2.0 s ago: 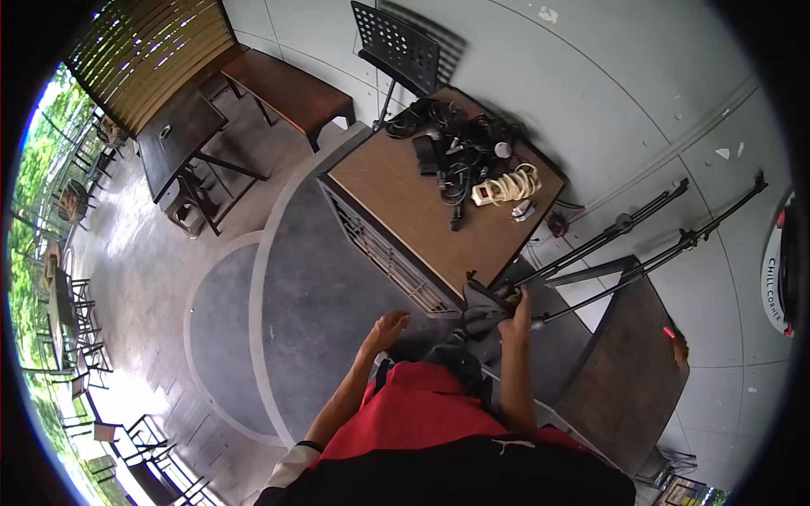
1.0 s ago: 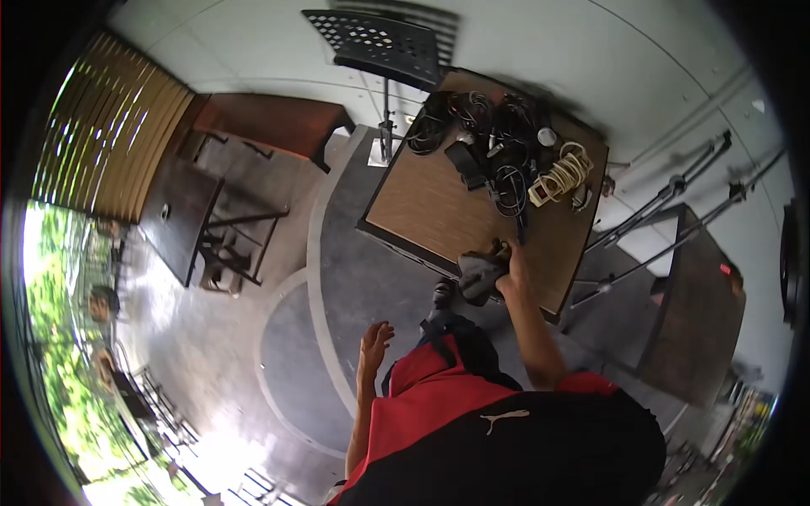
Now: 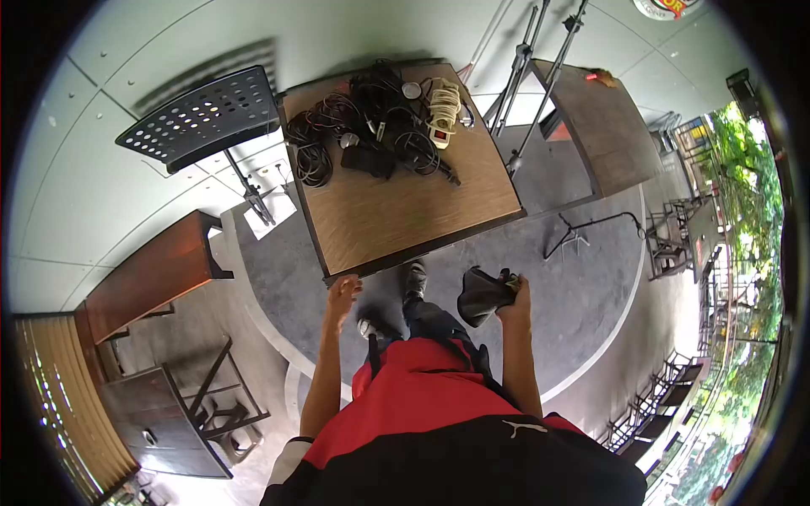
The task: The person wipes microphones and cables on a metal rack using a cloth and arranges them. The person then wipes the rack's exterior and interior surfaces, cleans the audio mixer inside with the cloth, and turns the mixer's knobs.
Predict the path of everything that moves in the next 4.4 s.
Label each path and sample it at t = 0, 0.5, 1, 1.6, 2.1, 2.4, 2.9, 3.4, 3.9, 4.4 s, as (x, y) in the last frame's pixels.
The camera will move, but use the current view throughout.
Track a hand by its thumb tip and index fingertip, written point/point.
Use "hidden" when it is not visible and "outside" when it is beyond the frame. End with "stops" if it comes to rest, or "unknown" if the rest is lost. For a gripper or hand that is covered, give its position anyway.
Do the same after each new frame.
dark gray cloth: (483, 293) (466, 274) (498, 210) (508, 225) (483, 254) (458, 242) (468, 230) (508, 234) (516, 262) (501, 205)
flat black folded strap: (368, 161) (368, 161) (368, 161) (358, 172) (349, 183) (338, 197) stops
left hand: (353, 277)/(357, 278) (371, 276)/(374, 277) (374, 186)/(360, 189) (361, 170)/(344, 183) (348, 181)/(324, 182) (341, 202)/(317, 192) (354, 215)/(326, 190) (372, 168)/(352, 153) (353, 151)/(340, 167) (362, 148)/(369, 158)
right hand: (521, 273)/(511, 275) (500, 252)/(491, 251) (523, 187)/(516, 189) (531, 207)/(524, 206) (520, 242)/(512, 240) (493, 220)/(484, 220) (499, 208)/(492, 208) (543, 223)/(534, 220) (550, 254)/(543, 251) (534, 184)/(524, 182)

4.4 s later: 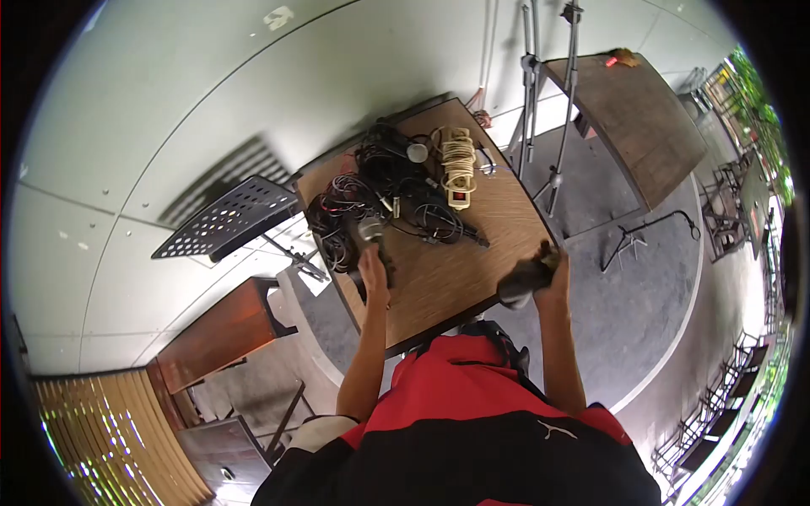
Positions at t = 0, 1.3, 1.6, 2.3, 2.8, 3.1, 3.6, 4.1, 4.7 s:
dark gray cloth: (526, 277) (394, 271) (452, 234) (454, 242) (387, 304) (424, 272) (396, 314) (492, 281) (525, 270)
microphone with silver grille: (377, 244) (382, 303) (394, 320) (396, 314) (395, 317) (400, 324) (369, 286) (394, 267) (387, 261)
left hand: (373, 244)/(384, 251) (392, 305)/(396, 309) (388, 320)/(398, 330) (389, 306)/(406, 325) (402, 320)/(407, 320) (400, 331)/(405, 332) (352, 284)/(375, 276) (398, 257)/(386, 270) (391, 252)/(379, 262)
right hand: (561, 246)/(550, 246) (391, 273)/(389, 263) (442, 228)/(446, 225) (451, 232)/(446, 231) (382, 300)/(381, 287) (413, 265)/(418, 268) (394, 321)/(395, 315) (496, 274)/(494, 275) (528, 269)/(527, 271)

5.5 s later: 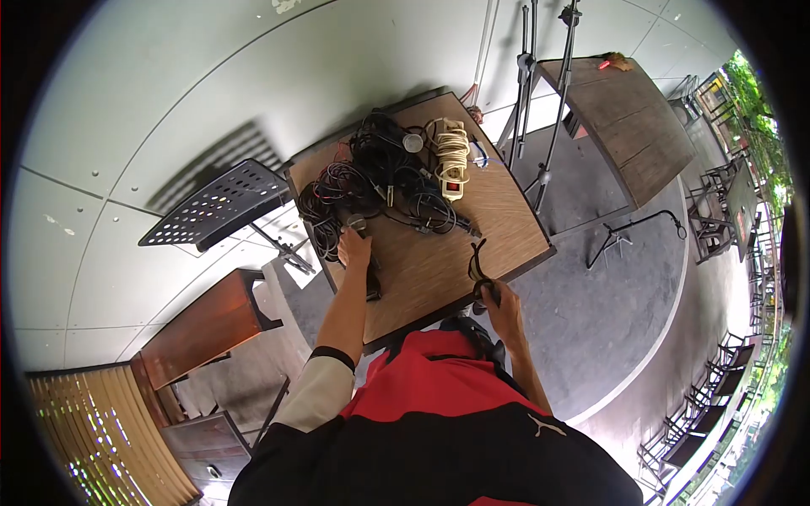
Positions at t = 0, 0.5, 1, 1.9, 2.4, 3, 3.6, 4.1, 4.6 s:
dark gray cloth: (483, 287) (502, 274) (519, 267) (561, 245) (504, 211) (413, 285) (370, 292) (359, 257) (415, 296)
microphone with silver grille: (400, 135) (400, 135) (400, 135) (403, 118) (424, 216) (360, 262) (357, 280) (394, 278) (380, 288)
left hand: (369, 238)/(348, 232) (371, 232)/(342, 219) (403, 176)/(389, 161) (425, 114)/(405, 112) (390, 185)/(423, 193) (311, 244)/(340, 234) (308, 259)/(343, 247) (363, 264)/(392, 250) (334, 273)/(362, 270)
right hand: (485, 288)/(487, 282) (503, 274)/(505, 270) (522, 266)/(523, 263) (563, 246)/(564, 247) (505, 208)/(499, 201) (412, 283)/(406, 267) (381, 296)/(373, 281) (367, 259)/(364, 250) (424, 304)/(418, 292)

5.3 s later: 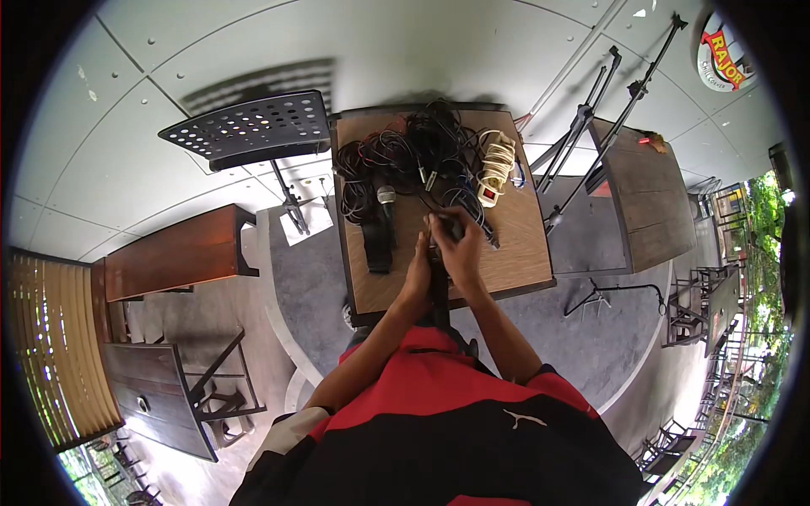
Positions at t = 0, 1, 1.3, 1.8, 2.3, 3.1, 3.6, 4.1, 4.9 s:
dark gray cloth: (449, 228) (439, 287) (438, 262) (507, 286) (548, 297) (560, 276) (555, 278) (549, 284) (520, 322)
microphone with silver grille: (438, 272) (395, 250) (415, 252) (412, 237) (408, 220) (405, 212) stops
left hand: (420, 234)/(448, 237) (355, 218)/(393, 227) (378, 223)/(410, 232) (426, 223)/(402, 214) (422, 211)/(399, 198) (421, 227)/(404, 227) (421, 230)/(404, 230) (424, 236)/(410, 235) (413, 282)/(405, 288)
right hand: (434, 218)/(436, 218) (430, 289)/(431, 282) (433, 266)/(440, 253) (508, 280)/(508, 278) (550, 291)/(547, 292) (563, 270)/(560, 271) (558, 272)/(554, 272) (553, 279)/(548, 279) (524, 315)/(521, 316)

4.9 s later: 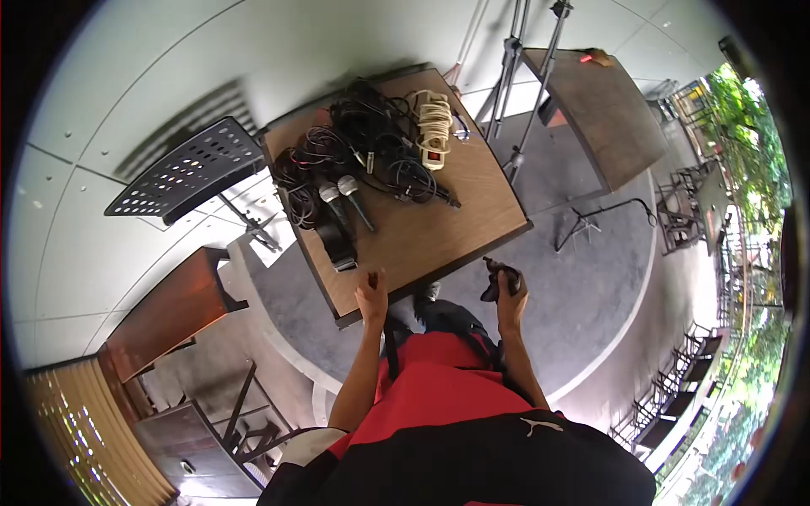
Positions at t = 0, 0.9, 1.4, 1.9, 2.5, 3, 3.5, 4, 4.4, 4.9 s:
dark gray cloth: (500, 278) (581, 217) (573, 232) (574, 179) (524, 179) (523, 196) (568, 162) (590, 207) (585, 185) (573, 187)
small white adapter with cord: (459, 128) (459, 128) (463, 124) (494, 145) (482, 214) (490, 212) (489, 97) (429, 78) stops
left hand: (381, 269)/(376, 277) (482, 141)/(467, 119) (470, 135)/(467, 115) (492, 143)/(493, 143) (473, 218)/(480, 211) (474, 213)/(485, 209) (495, 101)/(481, 97) (436, 86)/(425, 72) (459, 93)/(444, 69) (457, 130)/(427, 104)
right hand: (502, 270)/(500, 271) (582, 214)/(581, 214) (576, 227)/(574, 230) (575, 182)/(574, 178) (520, 175)/(522, 166) (521, 194)/(522, 190) (570, 160)/(568, 160) (597, 203)/(593, 208) (590, 181)/(586, 185) (577, 181)/(573, 187)

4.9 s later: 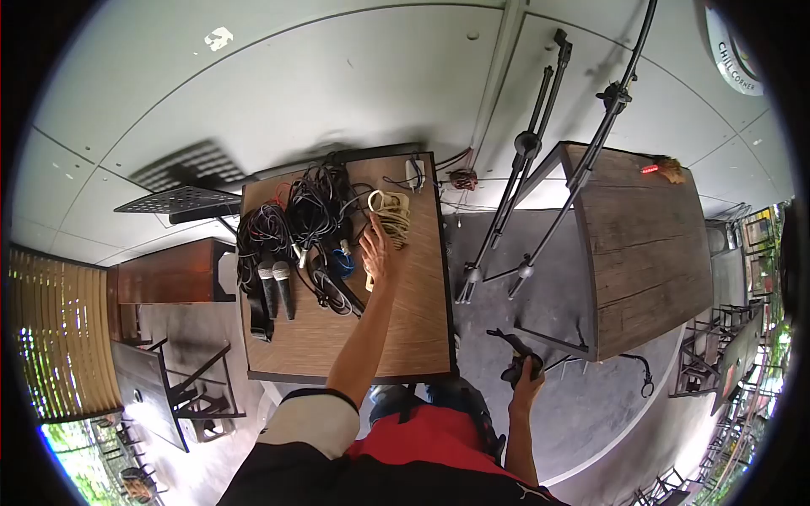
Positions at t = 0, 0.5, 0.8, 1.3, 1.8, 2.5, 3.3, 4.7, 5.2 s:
dark gray cloth: (521, 359) (527, 362) (532, 364) (528, 359) (526, 349) (465, 366) (523, 353) (313, 321) (328, 312)
cream power strip with wrapped cord: (387, 233) (422, 245) (410, 235) (415, 224) (415, 232) stops
black folded mini tripod: (342, 291) (342, 291) (342, 291) (342, 291) (342, 291) (338, 287) (363, 287) (290, 312) (292, 311)
thin looped black cable: (330, 293) (330, 293) (330, 293) (330, 293) (330, 293) (330, 293) (330, 293) (324, 292) (346, 288)
left hand: (404, 248)/(369, 214) (440, 261)/(399, 226) (428, 247)/(391, 218) (436, 230)/(394, 207) (433, 254)/(391, 227) (380, 300)/(362, 297) (375, 309)/(362, 303) (290, 340)/(283, 329) (296, 336)/(287, 327)
right hand: (528, 356)/(525, 357) (534, 360)/(531, 359) (541, 361)/(537, 361) (538, 357)/(531, 357) (535, 347)/(530, 346) (472, 360)/(467, 359) (529, 353)/(528, 349) (319, 329)/(320, 306) (330, 320)/(342, 315)

